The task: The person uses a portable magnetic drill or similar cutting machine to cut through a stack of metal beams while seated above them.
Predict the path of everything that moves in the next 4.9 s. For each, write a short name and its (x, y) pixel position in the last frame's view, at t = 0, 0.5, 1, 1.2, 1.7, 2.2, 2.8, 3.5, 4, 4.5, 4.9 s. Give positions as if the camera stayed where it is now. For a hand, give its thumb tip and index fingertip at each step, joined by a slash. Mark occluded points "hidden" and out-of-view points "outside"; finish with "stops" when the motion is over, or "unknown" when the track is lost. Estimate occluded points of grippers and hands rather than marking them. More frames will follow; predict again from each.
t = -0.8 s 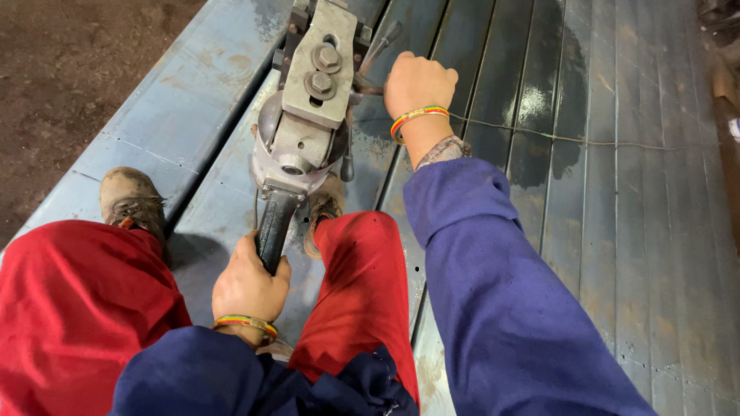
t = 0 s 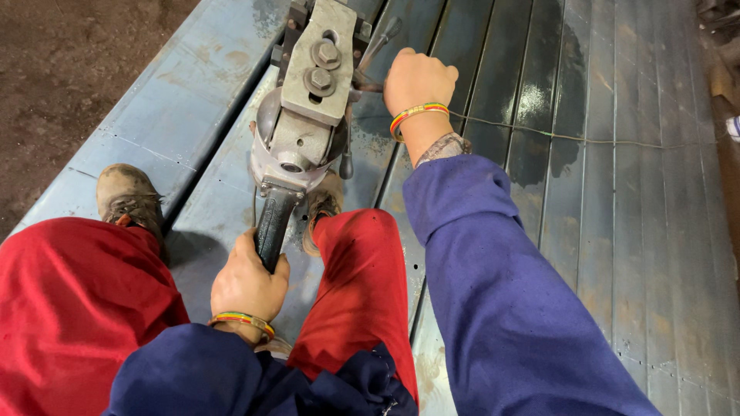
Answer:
right hand: (404, 71)/(408, 72) (406, 70)/(407, 73) (406, 73)/(408, 74) (407, 69)/(408, 71) (407, 79)/(411, 82) (418, 94)/(420, 100) (387, 95)/(413, 102) (405, 92)/(409, 87) stops

